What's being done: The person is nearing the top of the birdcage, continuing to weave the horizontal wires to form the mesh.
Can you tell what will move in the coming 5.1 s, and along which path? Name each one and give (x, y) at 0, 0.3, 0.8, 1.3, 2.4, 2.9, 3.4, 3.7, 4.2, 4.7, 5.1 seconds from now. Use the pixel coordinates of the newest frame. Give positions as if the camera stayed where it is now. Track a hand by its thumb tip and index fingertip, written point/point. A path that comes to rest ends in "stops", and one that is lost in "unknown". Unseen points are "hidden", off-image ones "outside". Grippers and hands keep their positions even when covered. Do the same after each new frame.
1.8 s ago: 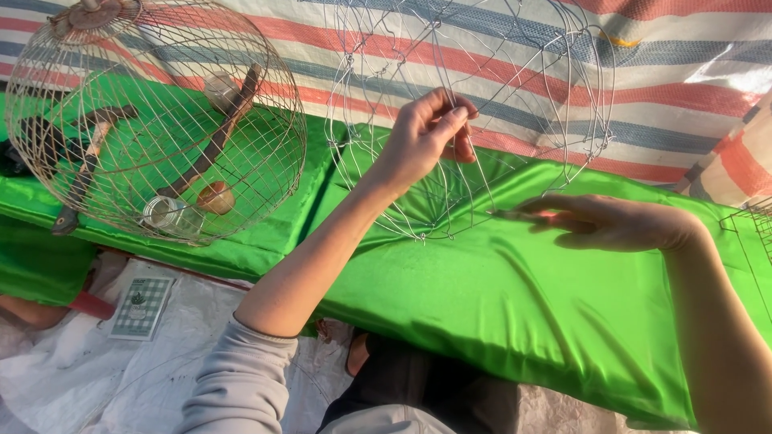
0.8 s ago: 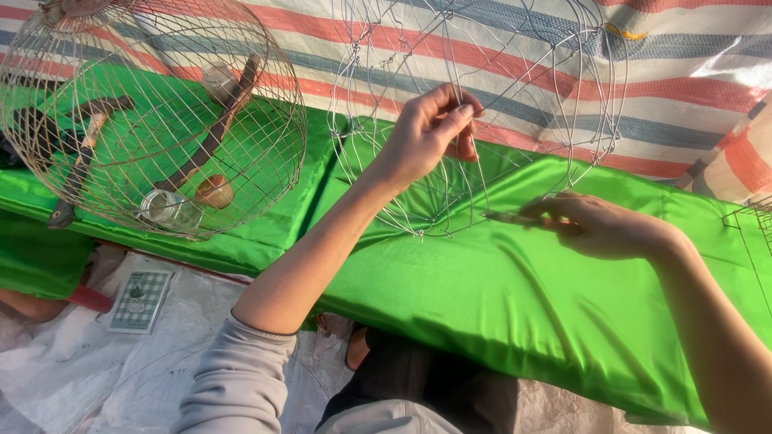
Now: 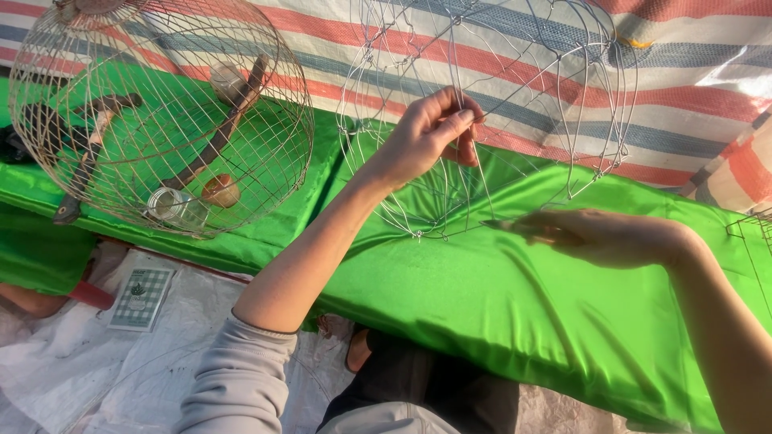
silver wire birdcage frame: (487, 99) (488, 99) (491, 100) (492, 101) (497, 102) (496, 105) (496, 105) (498, 106) (499, 107) stops
pliers with orange handles: (528, 229) (533, 228) (529, 231) (524, 232) (529, 243) (525, 245) (525, 248) (528, 249) (530, 242) (538, 251) (529, 248)
left hand: (468, 121)/(478, 121) (469, 122)/(479, 123) (469, 124)/(479, 124) (468, 126)/(479, 127) (468, 127)/(479, 130) (467, 133)/(476, 135) (470, 133)/(478, 136) (469, 135)/(477, 137) (471, 134)/(478, 136) (475, 131)/(483, 134) (480, 138)/(485, 142)
right hand: (542, 239)/(513, 222) (546, 242)/(512, 219) (546, 240)/(515, 222) (543, 234)/(516, 224) (540, 253)/(514, 242) (538, 251)/(513, 245) (540, 254)/(513, 246) (545, 261)/(514, 240) (543, 256)/(514, 231) (544, 269)/(520, 233) (536, 265)/(513, 235)

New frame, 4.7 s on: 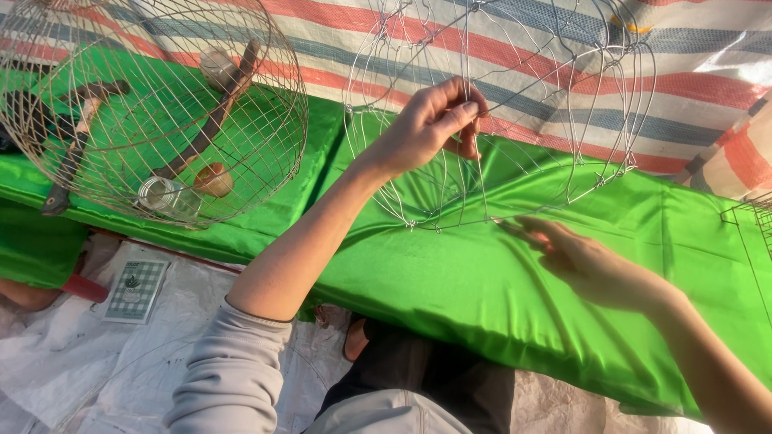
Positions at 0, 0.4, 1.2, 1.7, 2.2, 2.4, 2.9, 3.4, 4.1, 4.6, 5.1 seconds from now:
silver wire birdcage frame: (497, 92) (502, 95) (505, 98) (507, 102) (508, 103) (508, 103) (508, 103) (509, 103) (504, 100) (484, 110) (479, 114)
pliers with orange handles: (536, 240) (526, 237) (523, 244) (520, 247) (522, 249) (522, 249) (522, 250) (520, 254) (545, 286) (588, 220) (565, 227)
left hand: (473, 117)/(481, 121) (477, 125)/(483, 129) (478, 130)/(485, 136) (479, 135)/(489, 140) (478, 137)/(488, 141) (479, 137)/(489, 141) (479, 136)/(489, 141) (479, 136)/(490, 142) (487, 130)/(495, 136) (484, 123)/(493, 132) (483, 92)/(496, 98)
right hand: (541, 258)/(517, 222) (534, 254)/(510, 224) (530, 259)/(511, 238) (528, 260)/(512, 236) (527, 259)/(513, 242) (527, 258)/(512, 242) (529, 260)/(513, 242) (527, 263)/(511, 248) (555, 296)/(548, 291) (583, 229)/(581, 220) (527, 215)/(519, 205)

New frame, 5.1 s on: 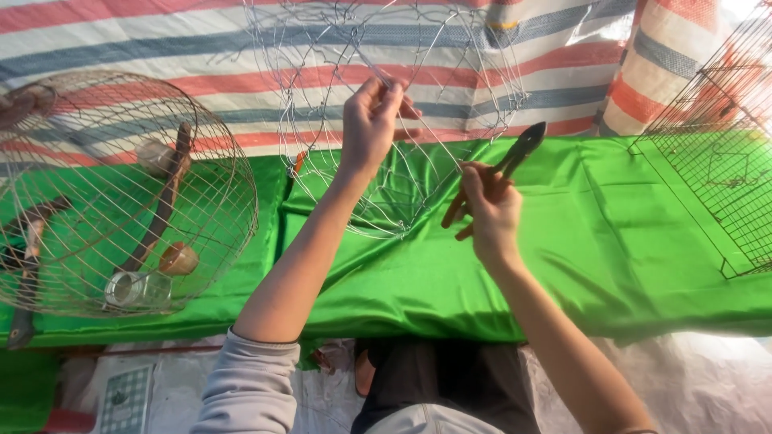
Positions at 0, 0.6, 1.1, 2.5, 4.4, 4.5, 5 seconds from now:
silver wire birdcage frame: (401, 108) (404, 108) (401, 104) (388, 106) (469, 102) (481, 113) (471, 131)
pliers with orange handles: (498, 175) (489, 180) (489, 173) (501, 161) (618, 134) (627, 139) (618, 128)
left hand: (398, 90)/(409, 93) (346, 51)/(355, 49) (362, 59)/(356, 52) (353, 48)/(364, 21) outside/(416, 4) outside/(431, 8) (413, 68)/(406, 84)
right hand: (466, 175)/(458, 171) (465, 166)/(464, 169) (467, 162)/(460, 168) (483, 148)/(478, 150) (588, 129)/(592, 133) (597, 134)/(599, 139) (590, 131)/(583, 146)

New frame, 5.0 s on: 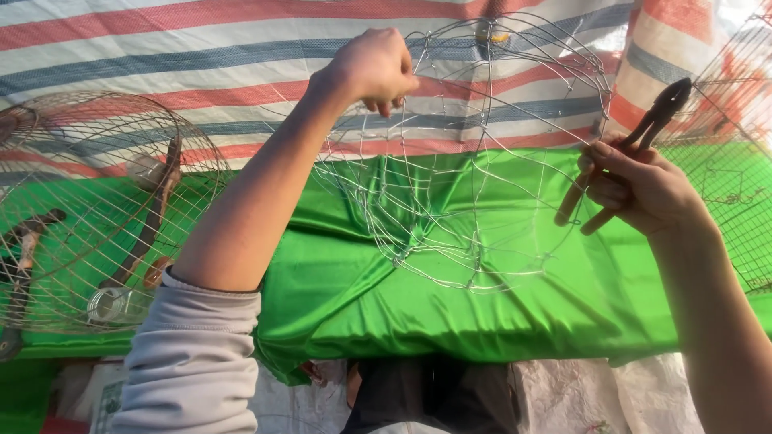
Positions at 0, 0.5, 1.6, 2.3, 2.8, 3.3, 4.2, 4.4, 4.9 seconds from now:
silver wire birdcage frame: (470, 151) (447, 156) (432, 151) (434, 150) (458, 147) (450, 149) (430, 147) stops
pliers with orange handles: (627, 149) (618, 147) (609, 197) (602, 206) (617, 194) (609, 200) (584, 198) (586, 200) (591, 203)
left hand: (409, 85)/(403, 102) (574, 150)/(561, 147) (546, 139)/(542, 137) (549, 135)/(549, 122) (572, 132)/(577, 122) (548, 134)/(564, 113) (542, 130)/(544, 118) (533, 141)/(541, 133) (535, 141)/(543, 135)
right hand: (597, 152)/(589, 168) (586, 152)/(575, 159) (578, 202)/(571, 211) (573, 202)/(571, 222) (586, 185)/(588, 201) (574, 197)/(568, 207) (552, 188)/(558, 212) (549, 188)/(563, 218) (544, 189)/(557, 225)

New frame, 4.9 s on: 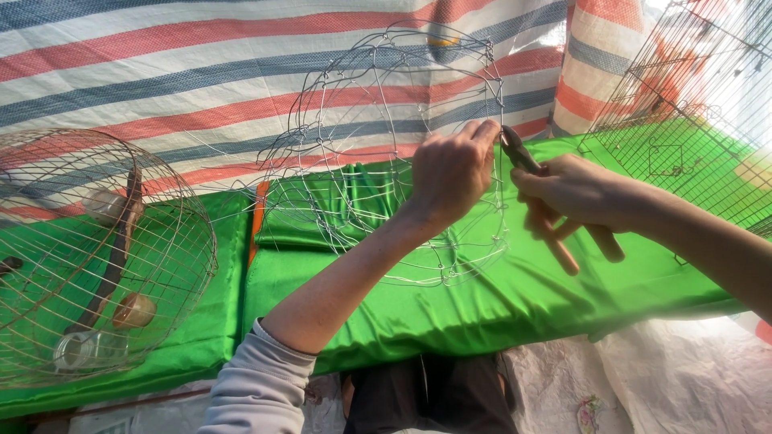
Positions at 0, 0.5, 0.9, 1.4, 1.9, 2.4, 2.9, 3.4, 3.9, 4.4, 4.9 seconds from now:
pliers with orange handles: (549, 195) (553, 194) (552, 193) (550, 192) (566, 184) (554, 185) (549, 189) (554, 192) (552, 193) (551, 191) (546, 188)
right hand: (504, 187)/(522, 220) (517, 181)/(529, 209) (518, 184)/(530, 211) (518, 187)/(527, 209) (530, 178)/(550, 204) (520, 180)/(540, 204) (515, 177)/(535, 213) (519, 182)/(536, 214) (520, 183)/(533, 213) (518, 182)/(532, 212) (511, 179)/(525, 209)

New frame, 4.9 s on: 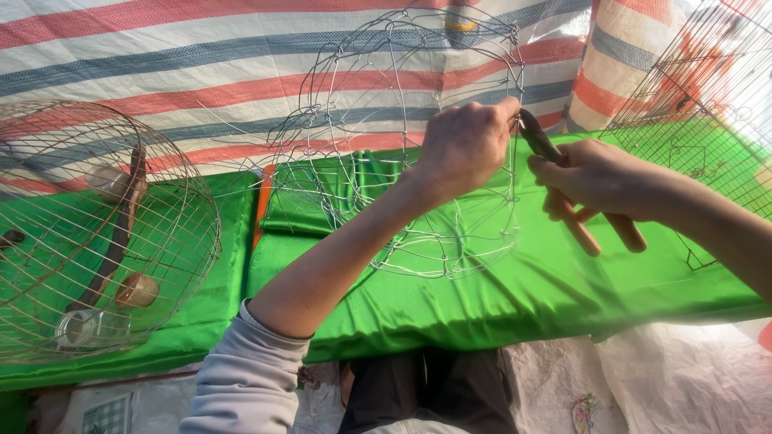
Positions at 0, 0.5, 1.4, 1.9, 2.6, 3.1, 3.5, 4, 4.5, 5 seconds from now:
pliers with orange handles: (567, 178) (554, 180) (552, 185) (549, 181) (554, 188) stops
left hand: (510, 123)/(507, 131) (501, 124)/(506, 132) (514, 122)/(510, 134) (513, 120)/(509, 137) (510, 123)/(511, 131) (510, 125)/(510, 134) (512, 123)/(510, 134) (497, 134)/(505, 142) stops
right hand: (531, 168)/(543, 199) (521, 169)/(532, 195) (521, 172)/(527, 194) (513, 169)/(520, 192) (510, 174)/(518, 204) (514, 174)/(524, 205) (514, 171)/(524, 207) (520, 176)/(527, 204) (516, 176)/(525, 207) (518, 173)/(531, 204)

